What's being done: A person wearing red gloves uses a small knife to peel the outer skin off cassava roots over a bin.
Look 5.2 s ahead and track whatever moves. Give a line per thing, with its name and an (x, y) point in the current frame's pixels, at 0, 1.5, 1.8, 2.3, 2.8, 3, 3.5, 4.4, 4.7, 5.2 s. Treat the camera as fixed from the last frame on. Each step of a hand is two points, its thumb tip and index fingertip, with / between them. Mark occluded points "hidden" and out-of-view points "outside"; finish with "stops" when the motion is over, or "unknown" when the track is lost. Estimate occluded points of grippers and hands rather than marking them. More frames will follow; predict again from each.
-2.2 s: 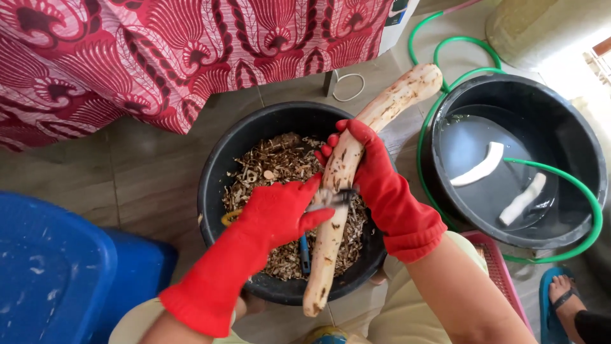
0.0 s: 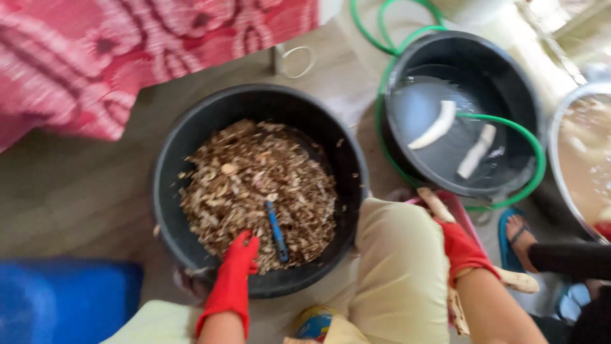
long peeled cassava root: (465, 250) (469, 208) (469, 208) (469, 208) (469, 208) (469, 208) (469, 208) hidden hidden hidden
short thick cassava root: hidden (247, 147) (277, 194) (259, 164) (256, 156) (253, 148) (258, 142) (288, 145) (290, 145) (287, 136)
yellow-handled knife: hidden (277, 282) (264, 256) (216, 166) (235, 144) (235, 137) (199, 129) (273, 148) (278, 152) (282, 160)
left hand: (258, 238)/(250, 235) (246, 244)/(240, 243) (236, 216)/(230, 211) (214, 162)/(193, 124) (251, 160)/(209, 98) (243, 147)/(204, 93) (187, 133)/(170, 92) (294, 168)/(261, 104) (299, 165)/(273, 107) (298, 164)/(291, 123)
right hand: (424, 192)/(407, 198) (249, 168)/(258, 153) (260, 191)/(272, 187) (266, 201)/(250, 161) (275, 172)/(247, 149) (272, 161)/(252, 139) (255, 171)/(241, 139) (279, 123)/(256, 123) (285, 118)/(263, 132) (295, 115)/(270, 133)

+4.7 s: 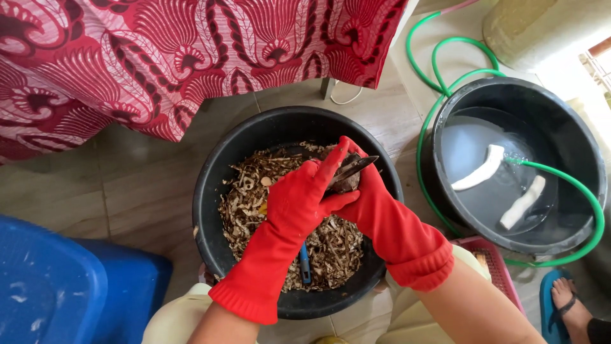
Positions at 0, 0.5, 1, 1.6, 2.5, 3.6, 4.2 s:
short thick cassava root: (345, 174) (342, 165) (343, 155) (340, 153) (332, 211) (337, 242) (336, 236)
yellow-handled knife: (333, 180) (336, 188) (255, 218) (256, 244) stops
blue peeler: (305, 260) (305, 260) (305, 260) (305, 240) (300, 194) (299, 229) (335, 254)
left hand: (357, 198)/(345, 141) (357, 197)/(358, 158) (265, 220)/(251, 211) (312, 254)/(301, 254) (306, 203)/(299, 207) (300, 243)/(293, 243) (312, 249)/(302, 241)
right hand: (345, 149)/(320, 158) (354, 146)/(326, 160) (353, 125)/(336, 142) (349, 137)/(330, 146) (341, 195)/(332, 198) (346, 221)/(334, 236) (352, 224)/(338, 237)

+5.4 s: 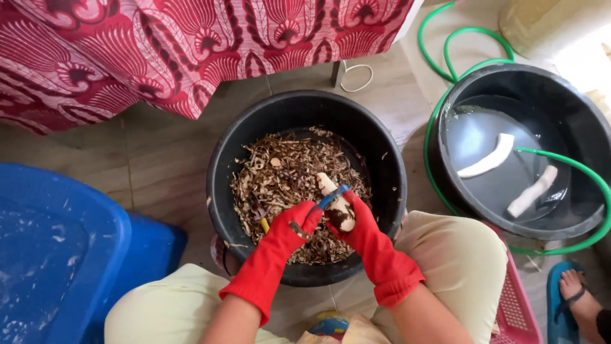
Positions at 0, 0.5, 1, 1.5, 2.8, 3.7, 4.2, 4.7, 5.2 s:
short thick cassava root: (335, 202) (331, 207) (329, 211) (336, 211) (333, 204) (329, 211) (321, 218) (327, 203) (339, 200)
blue peeler: (325, 202) (302, 185) (303, 176) (299, 175) (287, 173) (304, 183) (303, 185) (296, 174) (331, 193)
left hand: (317, 207)/(309, 214) (317, 213)/(308, 221) (326, 204)/(314, 215) (299, 191)/(297, 189) (291, 193)/(285, 188) (305, 204)/(301, 211) (304, 195)/(297, 201) (239, 238)/(284, 201) (324, 203)/(312, 207)
right hand: (345, 189)/(333, 205) (339, 193)/(323, 211) (331, 204)/(323, 213) (337, 196)/(325, 213) (334, 194)/(321, 210) (327, 192)/(319, 214) (328, 201)/(322, 209) (329, 193)/(315, 204) (340, 189)/(331, 203)

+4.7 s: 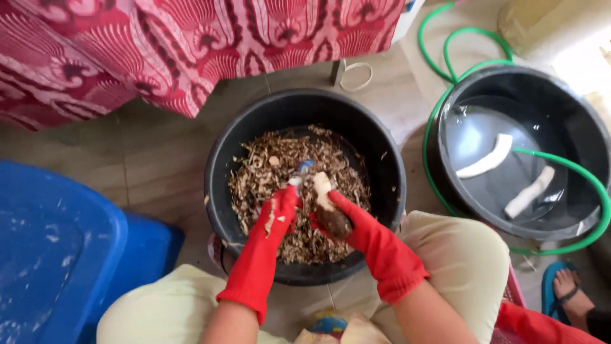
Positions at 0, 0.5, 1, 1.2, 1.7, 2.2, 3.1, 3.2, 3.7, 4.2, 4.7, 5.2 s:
short thick cassava root: (329, 205) (342, 202) (338, 214) (333, 209) (333, 208) (337, 207) (337, 206) (336, 211) (324, 214) (332, 201) (331, 210) (321, 205)
blue peeler: (299, 176) (334, 195) (318, 187) (293, 177) (286, 173) (317, 176) (329, 208) (319, 189) (294, 179) (326, 196) (301, 182) (282, 193)
left hand: (240, 241)/(286, 203) (326, 206)/(314, 209) (305, 210)/(304, 209) (303, 185)/(295, 193) (327, 215)/(312, 221) (317, 190)/(307, 186) (307, 192)/(299, 200) (304, 190)/(298, 199) (298, 202)/(290, 197) (307, 217)/(299, 204) (318, 195)/(309, 188) (290, 210)/(296, 199)
right hand: (331, 196)/(317, 206) (343, 191)/(333, 205) (338, 195)/(328, 208) (336, 191)/(322, 209) (340, 190)/(322, 208) (348, 187)/(330, 201) (350, 187)/(328, 208) (346, 192)/(325, 214) (332, 196)/(317, 215) (341, 187)/(326, 205) (343, 191)/(325, 217) (340, 184)/(333, 186)

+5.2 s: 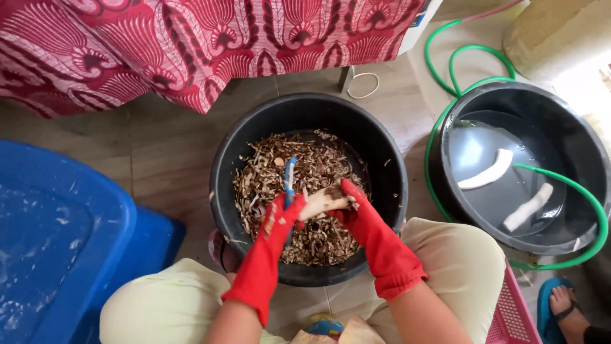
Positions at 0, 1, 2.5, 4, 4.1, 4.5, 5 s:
short thick cassava root: (325, 202) (339, 218) (329, 216) (334, 221) (336, 217) (336, 215) (332, 221)
blue peeler: (289, 185) (320, 184) (308, 180) (312, 187) (302, 180) (329, 211) (321, 200)
left hand: (297, 202)/(302, 193) (328, 185)/(334, 198) (289, 194)/(304, 194) (306, 202)/(309, 201) (293, 221)/(302, 202) (309, 203)/(313, 185) (315, 208)/(312, 191)
right hand: (344, 182)/(337, 185) (322, 234)/(335, 184) (319, 222)/(321, 197) (339, 186)/(320, 200) (339, 185)/(322, 198) (344, 195)/(331, 201) (335, 188)/(322, 211)

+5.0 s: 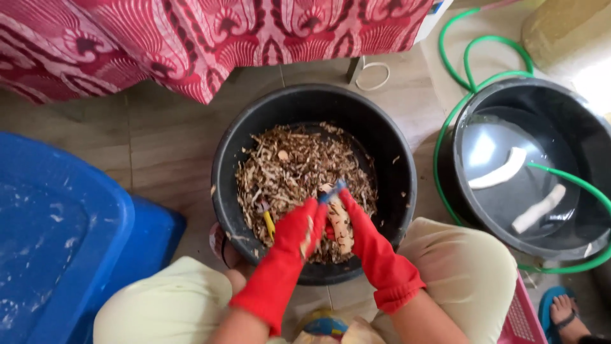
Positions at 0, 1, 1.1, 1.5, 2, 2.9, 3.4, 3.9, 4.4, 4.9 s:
short thick cassava root: (338, 219) (338, 213) (336, 216) (337, 217) (335, 220) (338, 219) (345, 213) (344, 210) (345, 203) (346, 200)
blue peeler: (327, 197) (290, 177) (314, 192) (319, 185) (310, 183) (316, 195) (319, 194) (306, 193) (331, 209) (330, 206)
left hand: (321, 205)/(317, 188) (329, 205)/(317, 195) (332, 210)/(320, 201) (320, 201)/(309, 195) (323, 208)/(307, 189) (285, 235)/(304, 190) (265, 221)/(323, 184) (305, 191)/(316, 185) (333, 223)/(323, 211) (329, 220)/(325, 208)
right hand: (341, 185)/(327, 209) (346, 192)/(332, 195) (341, 189)/(329, 197) (338, 190)/(325, 209) (343, 188)/(324, 210) (344, 192)/(327, 205) (343, 189)/(328, 203) (349, 194)/(333, 201) (352, 188)/(332, 208) (356, 184)/(337, 206)

